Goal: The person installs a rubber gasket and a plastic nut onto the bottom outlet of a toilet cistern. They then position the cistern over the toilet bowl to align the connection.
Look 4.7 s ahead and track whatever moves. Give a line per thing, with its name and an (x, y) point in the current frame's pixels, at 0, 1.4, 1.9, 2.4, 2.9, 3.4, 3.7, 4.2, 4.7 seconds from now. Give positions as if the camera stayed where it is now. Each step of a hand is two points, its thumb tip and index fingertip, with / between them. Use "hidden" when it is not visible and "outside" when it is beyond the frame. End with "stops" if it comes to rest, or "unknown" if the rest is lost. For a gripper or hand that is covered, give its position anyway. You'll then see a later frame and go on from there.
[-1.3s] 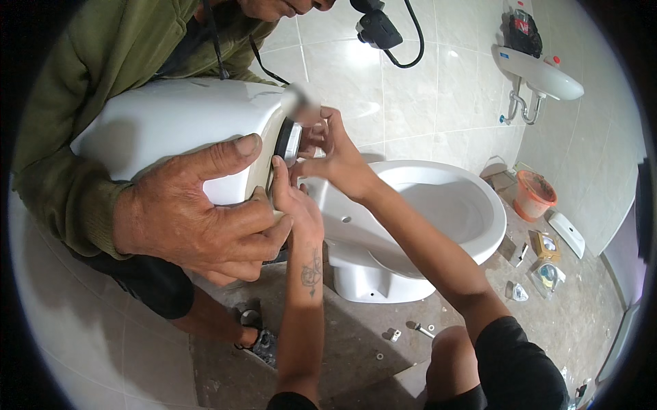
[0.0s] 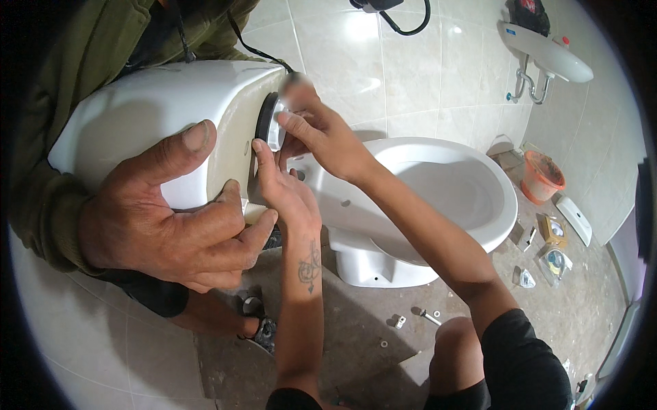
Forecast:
black rubber gasket: (267, 120) (269, 123) (272, 121) (268, 124) (250, 122) (250, 119) (255, 122) (264, 123) (267, 124)
white plastic nut: (279, 123) (282, 127) (284, 124) (280, 129) (260, 126) (263, 122) (271, 126) (275, 126) (279, 126)
left hand: (253, 141)/(269, 132) (253, 142)/(268, 125) (255, 145)/(272, 129) (252, 147)/(266, 131) (225, 141)/(263, 124) (230, 141)/(270, 128) (238, 147)/(268, 132) (244, 145)/(269, 121) (251, 144)/(276, 120)
right hand: (282, 152)/(286, 109) (289, 131)/(301, 101) (282, 145)/(291, 103) (279, 145)/(289, 105) (268, 148)/(282, 113) (264, 149)/(278, 99) (273, 146)/(285, 101) (276, 160)/(290, 97) (283, 145)/(296, 94)

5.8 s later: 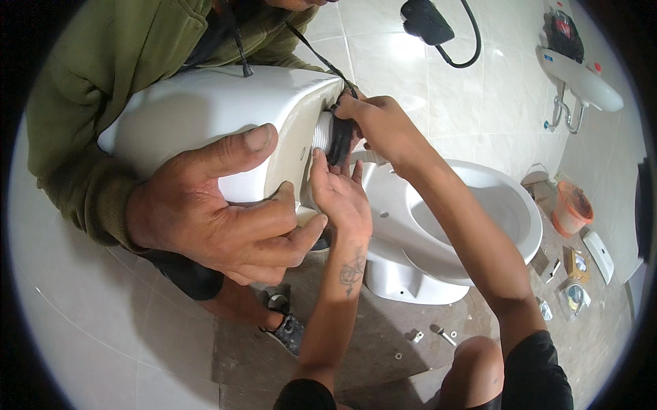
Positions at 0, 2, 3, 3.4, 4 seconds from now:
black rubber gasket: (340, 138) (382, 148) (387, 155) (353, 131) (319, 135)
white plastic nut: (368, 157) (420, 202) (409, 192) (379, 148) (349, 153)
left hand: (313, 151)/(327, 137) (384, 185)/(367, 170) (404, 184)/(367, 166) (321, 180)/(330, 164) (292, 172)/(343, 151)
right hand: (338, 106)/(344, 129) (404, 166)/(391, 147) (414, 159)/(383, 135) (340, 160)/(355, 113) (305, 169)/(338, 115)

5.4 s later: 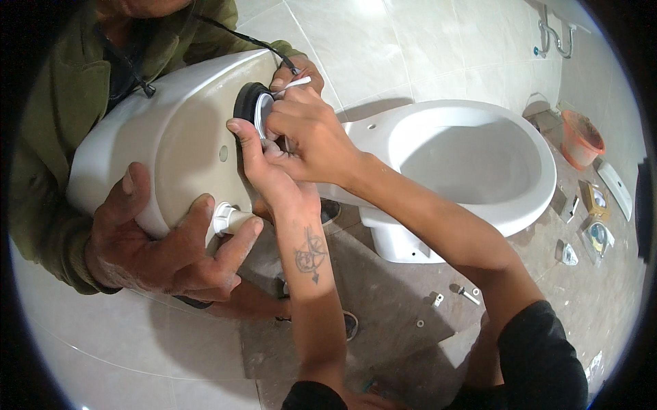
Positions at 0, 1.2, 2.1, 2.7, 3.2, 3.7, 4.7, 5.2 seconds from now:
white ceramic toilet cistern: (172, 146) (172, 146) (172, 146) (172, 146) (172, 146) (172, 146) (245, 130) (248, 137)
black rubber gasket: (251, 111) (263, 125) (258, 124) (263, 129) (266, 118) (248, 116) (319, 109) (312, 119)
white plastic nut: (289, 143) (292, 124) (281, 129) (282, 131) (328, 114) (334, 133) (333, 165) (347, 228)
left hand: (225, 125)/(262, 99) (260, 136)/(279, 120) (260, 133)/(271, 121) (263, 141)/(276, 121) (247, 140)/(277, 118) (236, 131)/(272, 135) (306, 91)/(310, 26) (300, 120)/(310, 40)
right hand: (266, 155)/(279, 137) (288, 143)/(288, 91) (291, 156)/(276, 104) (288, 160)/(284, 104) (309, 140)/(333, 88) (327, 151)/(332, 114) (317, 184)/(342, 125) (346, 221)/(366, 203)

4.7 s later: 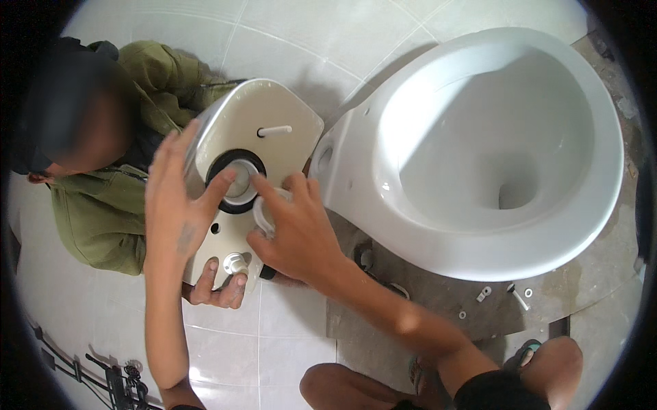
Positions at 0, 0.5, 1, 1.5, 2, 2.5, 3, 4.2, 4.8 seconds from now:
white ceramic toilet cistern: (241, 174) (251, 173) (262, 165) (283, 155) (307, 163) (314, 161) (322, 161) (313, 171) (320, 170)
black rubber gasket: (235, 181) (250, 175) (262, 170) (278, 165) (304, 184) (319, 194) (334, 212) (337, 206) (343, 208)
white plastic nut: (271, 211) (323, 244) (338, 244) (309, 241) (325, 251) (351, 261) (368, 267) (388, 243) hidden
left hand: (216, 179)/(190, 129) (240, 182)/(213, 116) (266, 175)/(231, 101) (247, 167)/(233, 104) (280, 182)/(260, 112) (296, 203)/(272, 120) (302, 218)/(282, 124) (326, 232)/(339, 188) (326, 227)/(343, 181)
right hand: (263, 230)/(272, 171) (307, 245)/(361, 207) (322, 248)/(333, 221) (310, 257)/(301, 183) (323, 265)/(332, 195) (351, 278)/(355, 201) (364, 285)/(372, 226) (367, 245)/(366, 227) (369, 250)/(372, 246)

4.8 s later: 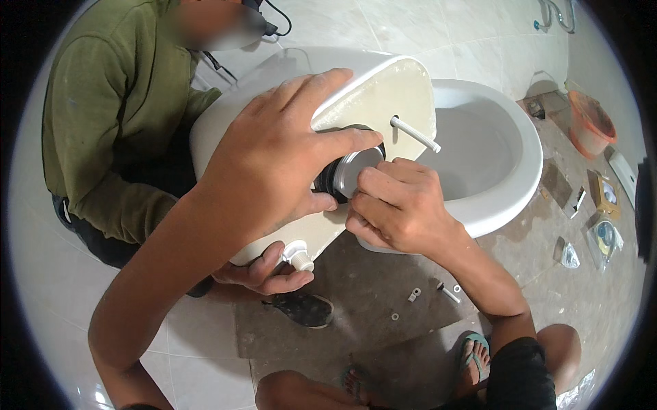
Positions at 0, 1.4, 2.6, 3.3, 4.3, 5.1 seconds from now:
white ceramic toilet cistern: (313, 138) (338, 129) (317, 145) (301, 145) (282, 177) (290, 176)
black rubber gasket: (351, 164) (347, 156) (346, 162) (352, 163) (330, 176) (333, 169)
white plastic nut: hidden (374, 175) (363, 168) (370, 168) (386, 160) (380, 160)
left hand: (316, 189)/(370, 134) (312, 182)/(366, 138) (318, 177)/(363, 128) (321, 170)/(359, 119) (299, 162)/(322, 152) (296, 153)/(317, 143)
right hand: (355, 215)/(367, 206) (342, 197)/(394, 142) (326, 199)/(392, 165) (353, 201)/(391, 128) (367, 163)/(410, 162) (391, 187)/(424, 139)

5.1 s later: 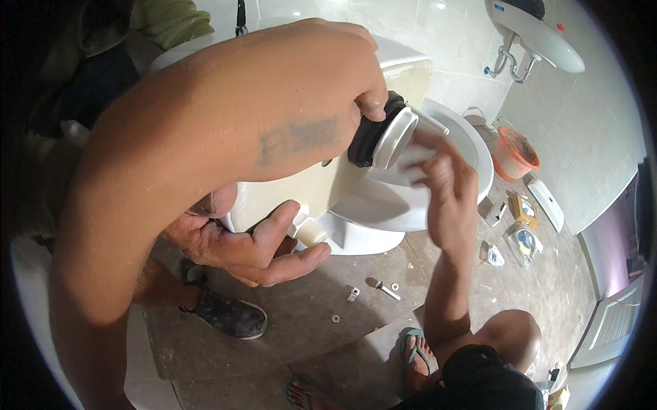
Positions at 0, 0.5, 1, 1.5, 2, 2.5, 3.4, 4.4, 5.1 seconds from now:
white ceramic toilet cistern: (313, 128) (325, 129) (316, 128) (316, 129) (313, 131) (317, 141) (295, 159) (323, 128) (325, 115)
black rubber gasket: (374, 129) (382, 130) (374, 129) (374, 131) (372, 131) (375, 135) (363, 147) (371, 125) (356, 122)
left hand: (343, 101)/(355, 102) (338, 99)/(359, 98) (335, 100)/(359, 94) (341, 108)/(361, 103) (343, 106)/(360, 99) (369, 114)/(396, 86) (343, 116)/(353, 130) (337, 114)/(398, 88) (325, 127)/(387, 90)
right hand: (430, 157)/(424, 132) (378, 196)/(405, 152) (379, 157)/(415, 132) (380, 128)/(405, 138) (388, 128)/(405, 132) (404, 114)/(410, 120) (381, 142)/(421, 106) (365, 167)/(401, 114) (379, 167)/(395, 123)

